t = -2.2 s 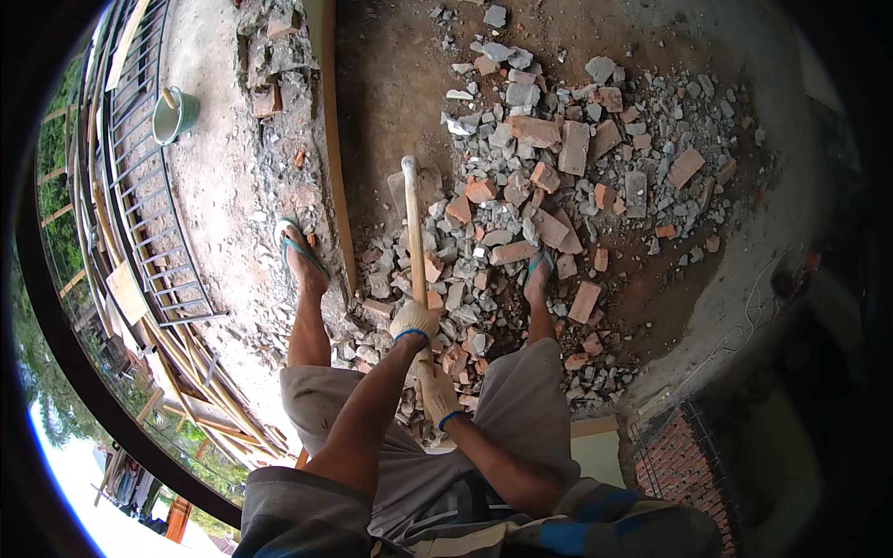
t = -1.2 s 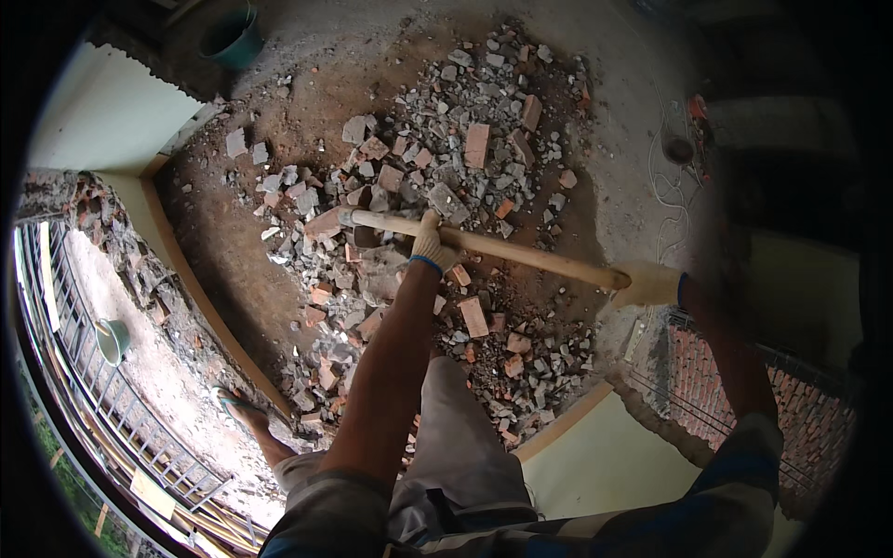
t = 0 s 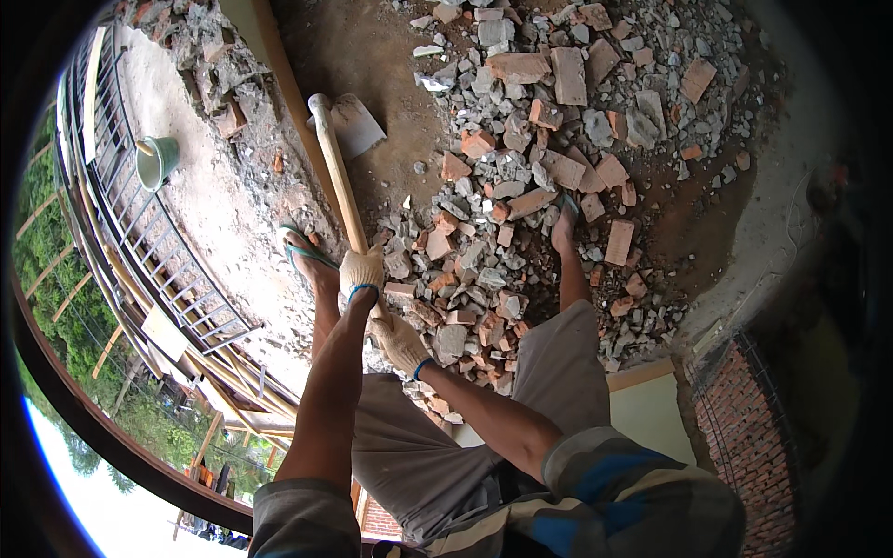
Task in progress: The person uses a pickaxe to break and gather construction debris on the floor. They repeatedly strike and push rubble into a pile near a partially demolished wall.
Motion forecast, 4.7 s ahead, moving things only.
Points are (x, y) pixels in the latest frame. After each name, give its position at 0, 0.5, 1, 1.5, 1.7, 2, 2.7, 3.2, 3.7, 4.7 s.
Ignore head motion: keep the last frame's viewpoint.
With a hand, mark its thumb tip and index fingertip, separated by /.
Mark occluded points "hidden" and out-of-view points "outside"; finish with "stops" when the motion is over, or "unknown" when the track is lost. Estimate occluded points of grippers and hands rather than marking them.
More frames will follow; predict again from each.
wooden-handled hoe: (345, 195) (405, 268) (574, 240) (514, 186) (389, 169) (352, 208) (435, 266) (663, 217) (365, 158) (432, 258)
left hand: (379, 248)/(362, 261) (434, 300)/(419, 309) (551, 192)/(555, 205) (511, 144)/(517, 160) (414, 152)/(416, 169) (383, 245)/(372, 255) (466, 252)/(466, 262) (672, 199)/(670, 204) (398, 164)/(388, 179) (460, 246)/(457, 257)
right hand: (373, 322)/(374, 330) (423, 366)/(425, 383) (695, 393)/(687, 386) (622, 354)/(628, 340) (478, 327)/(486, 318) (372, 321)/(378, 332) (510, 359)/(518, 367) (752, 367)/(759, 355) (428, 304)/(437, 305) (504, 373)/(517, 378)

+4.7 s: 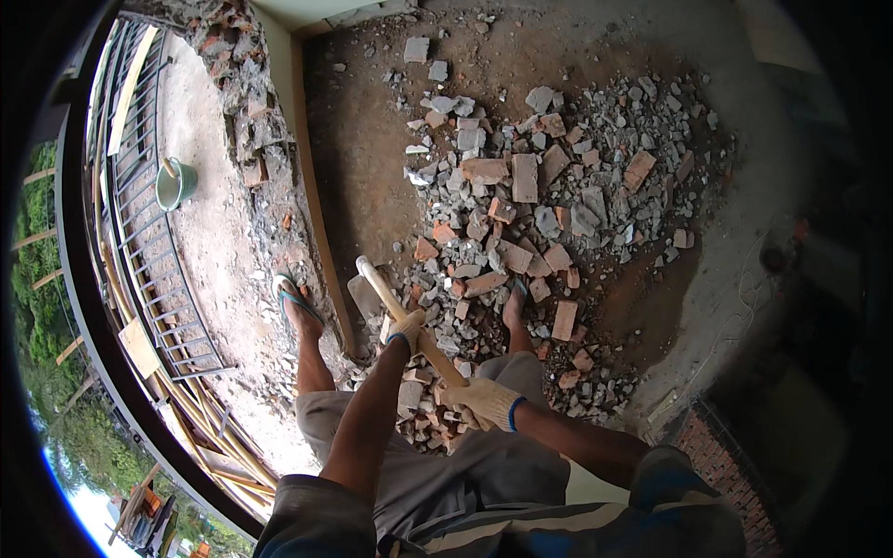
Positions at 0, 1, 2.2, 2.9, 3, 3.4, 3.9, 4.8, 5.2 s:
wooden-handled hoe: (399, 314) (420, 379) (421, 439) (425, 399) (421, 394) (418, 485) (403, 490) (386, 297) (375, 247)
left hand: (423, 311)/(419, 321) (353, 339)/(360, 348) (353, 468)/(365, 464) (423, 466)/(426, 463) (422, 468)/(426, 465) (392, 487)/(398, 486) (315, 486)/(330, 480) (386, 271)/(387, 281) (395, 273)/(382, 281)

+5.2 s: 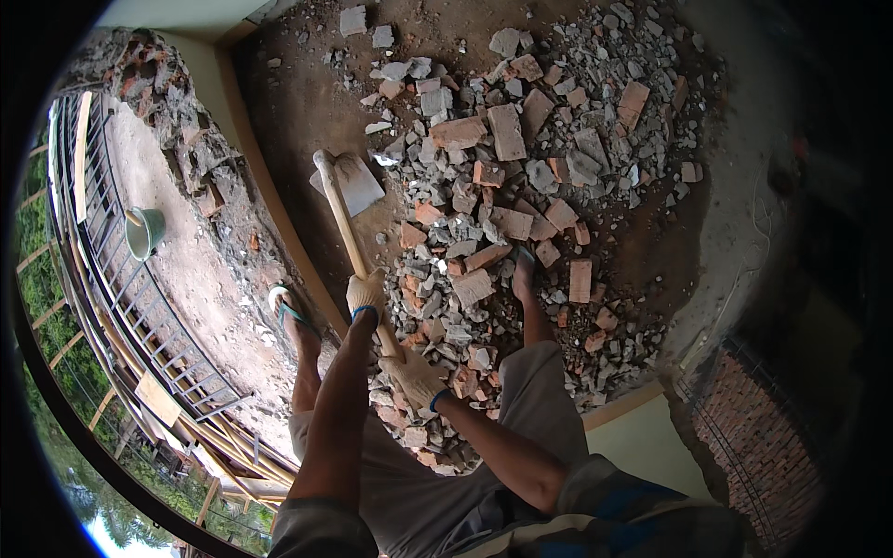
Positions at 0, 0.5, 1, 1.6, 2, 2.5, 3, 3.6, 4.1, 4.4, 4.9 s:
wooden-handled hoe: (352, 248) (417, 308) (466, 298) (578, 244) (334, 266) (371, 295) (426, 317) (571, 244) (468, 253) (332, 268) (389, 350)
left hand: (381, 271)/(370, 282) (448, 343)/(437, 355) (460, 269)/(466, 279) (574, 218)/(578, 226) (363, 261)/(361, 271) (410, 323)/(397, 334) (456, 329)/(447, 344) (545, 207)/(550, 218) (459, 220)/(470, 232) (360, 277)/(353, 289) (415, 364)/(409, 376)
right hand: (382, 360)/(388, 361) (440, 420)/(444, 428) (550, 386)/(550, 392) (704, 375)/(708, 358) (408, 372)/(421, 369) (419, 400)/(423, 403) (452, 407)/(458, 417) (711, 369)/(707, 348) (607, 378)/(613, 363) (380, 364)/(386, 370) (428, 440)/(436, 450)

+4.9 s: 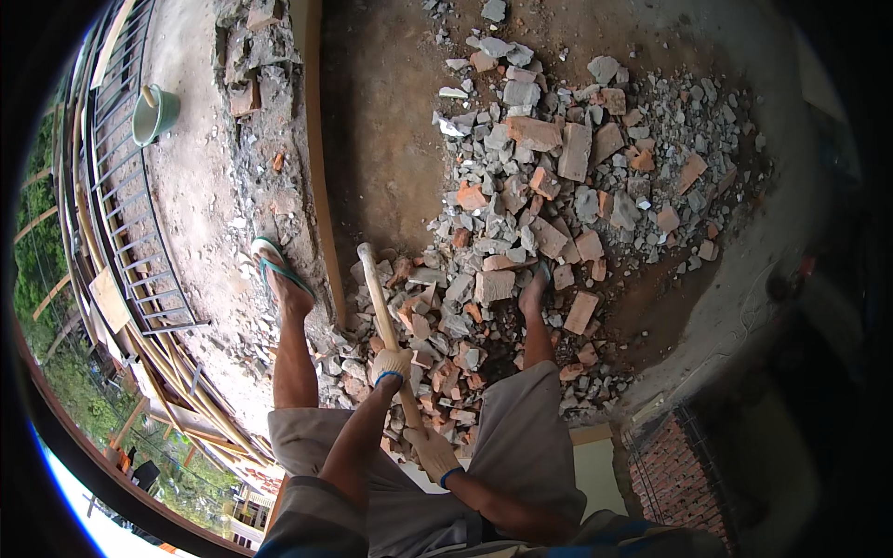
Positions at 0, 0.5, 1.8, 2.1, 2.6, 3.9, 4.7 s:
wooden-handled hoe: (385, 324) (435, 317) (390, 212) (439, 282) (495, 291) (353, 232) (448, 310)
left hand: (406, 345)/(394, 355) (435, 290)/(432, 302) (422, 243)/(406, 255) (463, 337)/(442, 341) (508, 285)/(500, 298) (378, 272)/(363, 284) (471, 303)/(462, 314)
right hand: (406, 431)/(409, 442) (490, 409)/(497, 418) (419, 334)/(425, 340) (450, 411)/(451, 420) (542, 383)/(540, 391) (376, 361)/(380, 371) (501, 403)/(504, 414)

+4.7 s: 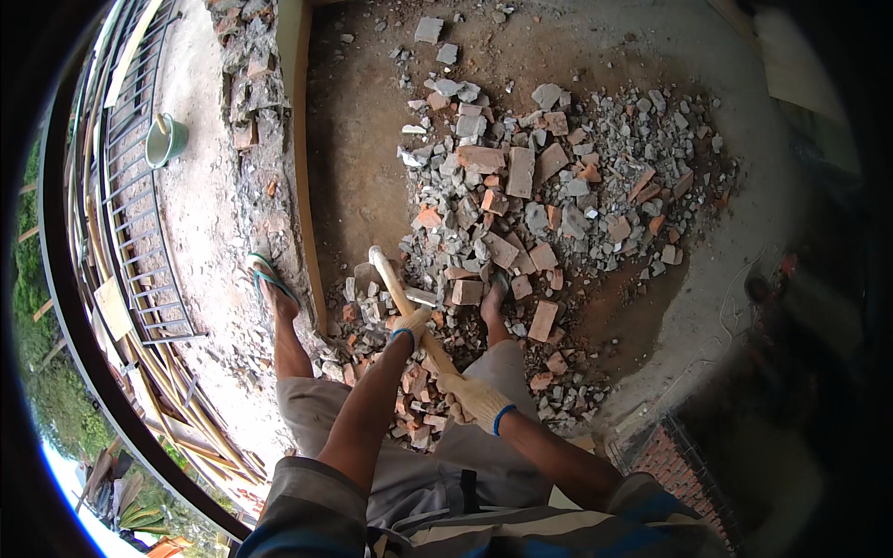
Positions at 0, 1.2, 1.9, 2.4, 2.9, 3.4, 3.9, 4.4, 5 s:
wooden-handled hoe: (403, 307) (325, 231) (372, 317) (536, 304) (382, 218) (406, 294) (448, 310) (605, 298) (373, 229)
left hand: (429, 306)/(423, 318) (341, 256)/(327, 262) (396, 332)/(389, 344) (530, 275)/(531, 283) (404, 214)/(395, 224) (431, 344)/(417, 351) (471, 306)/(465, 318) (599, 268)/(599, 273) (400, 244)/(393, 253)
right hand: (441, 378)/(447, 390) (328, 322)/(330, 336) (390, 390)/(396, 404) (630, 427)/(641, 416) (422, 334)/(430, 335) (417, 397)/(418, 403) (492, 375)/(495, 393) (696, 410)/(702, 400) (406, 331)/(420, 334)

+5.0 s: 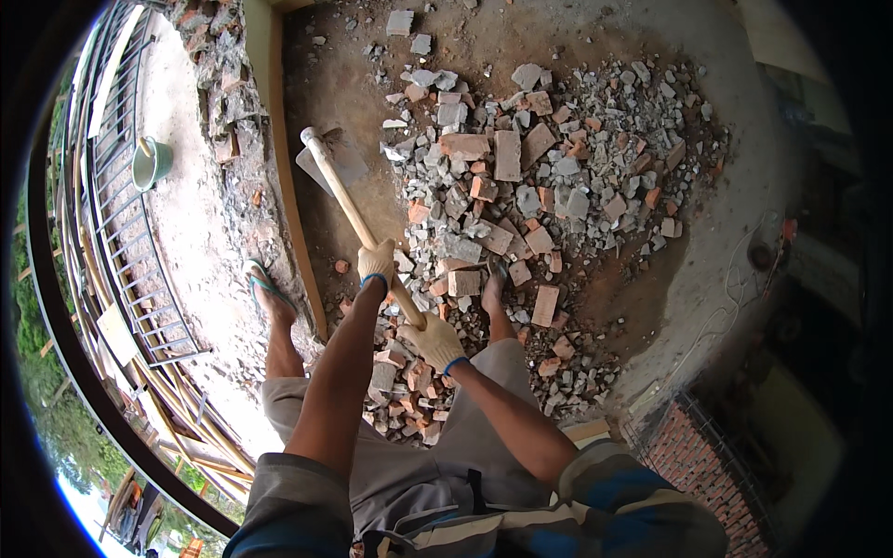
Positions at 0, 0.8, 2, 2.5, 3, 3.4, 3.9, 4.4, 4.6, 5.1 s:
wooden-handled hoe: (360, 227) (411, 314) (451, 430) (400, 369) (398, 351) (403, 366) (523, 260) (642, 366) (629, 380) (607, 370)
left hand: (390, 240)/(384, 251) (444, 333)/(437, 343) (281, 390)/(299, 390) (345, 428)/(355, 423) (355, 423)/(365, 412) (330, 350)/(346, 347) (111, 392)/(108, 374) (138, 402)/(158, 392) (140, 400)/(158, 388) (149, 400)/(164, 388)
right hand: (402, 328)/(418, 330) (422, 384)/(430, 401) (648, 429)/(660, 392) unknown

